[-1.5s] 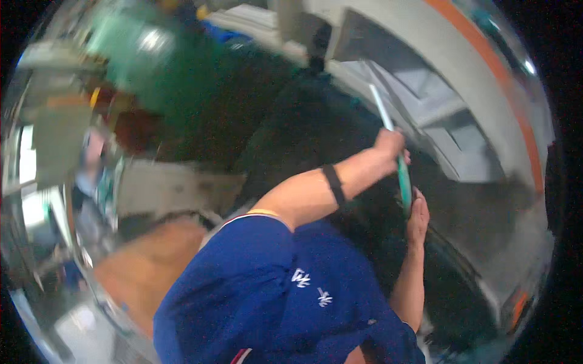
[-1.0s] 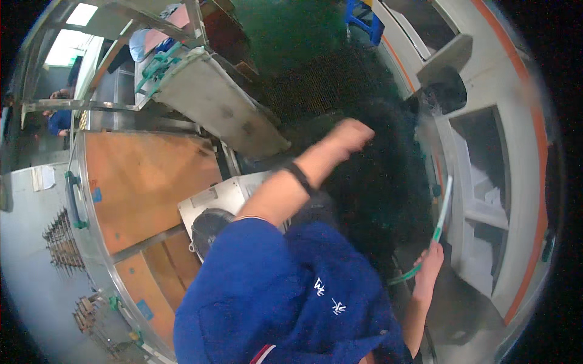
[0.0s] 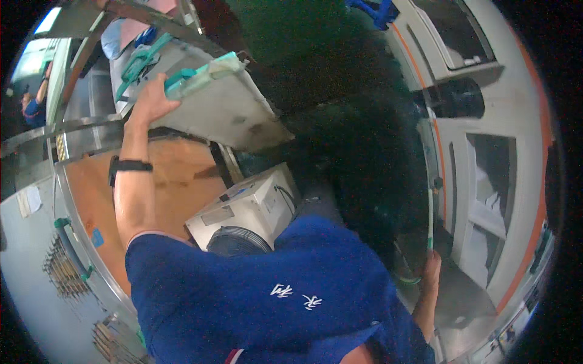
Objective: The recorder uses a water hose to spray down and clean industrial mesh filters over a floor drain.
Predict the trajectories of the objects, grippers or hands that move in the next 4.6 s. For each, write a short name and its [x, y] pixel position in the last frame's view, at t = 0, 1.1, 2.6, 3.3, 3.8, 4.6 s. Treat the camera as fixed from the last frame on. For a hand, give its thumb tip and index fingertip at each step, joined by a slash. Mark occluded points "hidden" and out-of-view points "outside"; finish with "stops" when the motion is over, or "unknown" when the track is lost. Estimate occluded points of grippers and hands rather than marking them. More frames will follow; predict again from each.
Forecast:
green water hose with white nozzle: [430, 240] [457, 302] [465, 265] [475, 279] [464, 253] [442, 221]
mesh filter with teal handle: [228, 107] [477, 308] [489, 308] [488, 313] [488, 307] [489, 309]
left hand: [175, 97]/[164, 77] [462, 173]/[476, 157] [468, 181]/[487, 156] [475, 178]/[490, 157] [475, 173]/[492, 150] [476, 182]/[490, 164]
right hand: [431, 250]/[426, 253] [452, 318]/[452, 314] [465, 278]/[462, 279] [470, 295]/[473, 288] [459, 270]/[457, 269] [441, 236]/[438, 236]

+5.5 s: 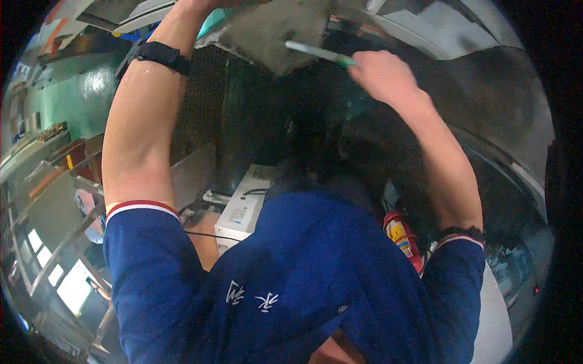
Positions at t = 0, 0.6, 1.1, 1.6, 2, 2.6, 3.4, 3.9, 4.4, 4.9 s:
green water hose with white nozzle: [337, 58] [389, 46] [347, 44] [310, 50] [307, 56] [315, 52] [315, 57] [310, 51] [340, 58] [333, 49]
mesh filter with teal handle: [269, 32] [281, 31] [281, 32] [274, 23] [279, 15] [289, 2] [288, 1] outside [285, 1] [281, 3]
right hand: [357, 69]/[365, 69] [411, 63]/[417, 65] [366, 55]/[368, 57] [321, 58]/[328, 62] [312, 63]/[318, 66] [315, 57]/[319, 63] [322, 71]/[326, 70] [315, 62]/[320, 65] [343, 67]/[346, 71] [334, 54]/[337, 59]

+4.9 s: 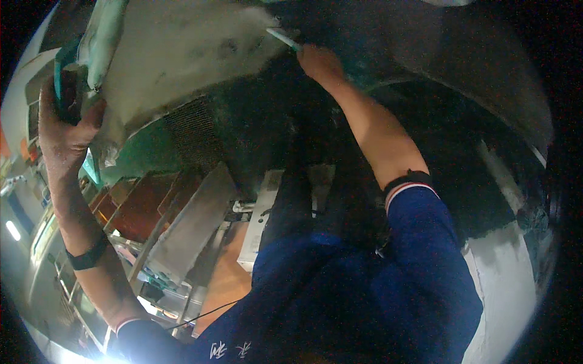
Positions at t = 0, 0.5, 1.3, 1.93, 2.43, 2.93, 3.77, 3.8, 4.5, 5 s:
green water hose with white nozzle: [293, 45] [298, 49] [277, 56] [302, 53] [301, 93] [275, 175] [307, 78] [307, 74] [305, 63] [302, 75]
mesh filter with teal handle: [173, 56] [170, 60] [153, 61] [156, 58] [162, 100] [163, 140] [168, 140] stops
left hand: [94, 99]/[74, 74] [92, 100]/[68, 71] [69, 132]/[34, 111] [83, 137]/[47, 114] [114, 186]/[80, 174] [137, 209]/[112, 206] [148, 223]/[123, 220] [148, 223]/[124, 219] [148, 226]/[121, 222] [149, 229]/[122, 223]
right hand: [297, 53]/[305, 55] [304, 49]/[308, 50] [286, 54]/[287, 53] [307, 59]/[311, 63] [320, 105]/[321, 97] [306, 190]/[298, 168] [317, 90]/[321, 85] [316, 85]/[320, 82] [315, 67]/[318, 67] [309, 78]/[315, 78]

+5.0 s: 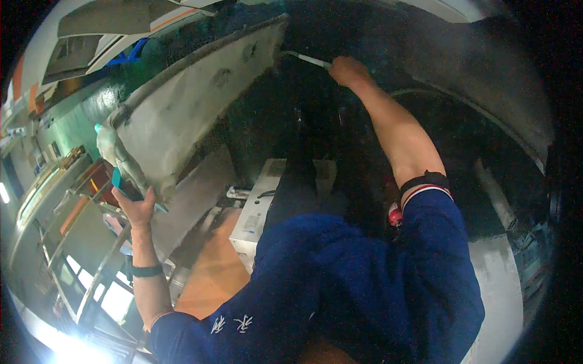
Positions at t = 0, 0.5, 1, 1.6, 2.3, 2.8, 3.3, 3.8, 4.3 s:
green water hose with white nozzle: [324, 65] [304, 107] [313, 172] [324, 151] [336, 84] [368, 78] [498, 88] [489, 50] [454, 45]
mesh filter with teal handle: [187, 102] [178, 102] [180, 71] [185, 69] [184, 91] [192, 91] [201, 89] [206, 98] [209, 110]
left hand: [149, 188]/[121, 178] [145, 171]/[117, 163] [133, 109]/[100, 101] [138, 109]/[101, 99] [148, 147]/[110, 136] [151, 155]/[113, 140] [142, 142]/[99, 138] [159, 162]/[118, 157] [171, 175]/[132, 173]
right hand: [331, 68]/[335, 69] [321, 117]/[323, 109] [346, 191]/[338, 164] [363, 177]/[361, 143] [358, 99]/[365, 94] [386, 93]/[391, 91] [503, 109]/[500, 106] [493, 63]/[492, 70] [466, 63]/[464, 66]

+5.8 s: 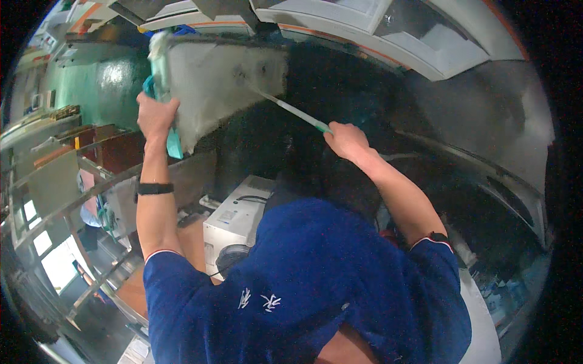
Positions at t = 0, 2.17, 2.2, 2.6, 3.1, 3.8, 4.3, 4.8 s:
green water hose with white nozzle: [319, 125] [252, 88] [248, 85] [230, 70] [222, 74] [246, 45] [254, 57] [248, 58]
mesh filter with teal handle: [217, 86] [173, 152] [173, 151] [154, 139] [143, 143] [149, 102] [146, 99] [168, 92]
left hand: [172, 101]/[144, 98] [163, 288]/[165, 276] [163, 289]/[165, 277] [153, 268]/[157, 256] [142, 259]/[145, 250] [150, 199]/[150, 195] [140, 202]/[143, 199] [158, 198]/[160, 194]
right hand: [329, 135]/[335, 134] [264, 91]/[264, 91] [259, 89]/[258, 89] [238, 77]/[239, 78] [231, 78]/[230, 78] [252, 52]/[252, 51] [259, 63]/[261, 64] [251, 64]/[253, 63]

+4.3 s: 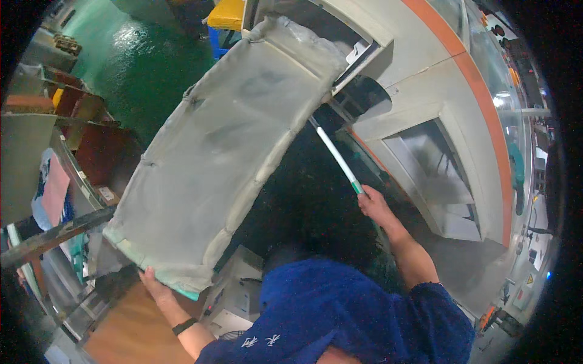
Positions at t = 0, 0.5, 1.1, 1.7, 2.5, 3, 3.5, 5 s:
green water hose with white nozzle: [355, 184] [351, 182] [356, 193] [367, 205] [365, 211] [360, 202] [331, 174] [324, 164]
mesh filter with teal handle: [220, 150] [231, 142] [237, 130] [290, 52] [310, 29] [333, 34] stops
left hand: [149, 268]/[144, 256] [158, 255]/[155, 245] [168, 226]/[166, 223] [231, 99]/[228, 102] [307, 55]/[305, 51] [343, 136]/[352, 151] [326, 103]/[333, 117] [310, 87]/[314, 100]
right hand: [359, 195]/[356, 194] [355, 193]/[351, 188] [358, 201]/[357, 205] [367, 214]/[367, 217] [370, 232]/[373, 225] [357, 215]/[358, 209] [332, 190]/[336, 182] [372, 265]/[378, 263]

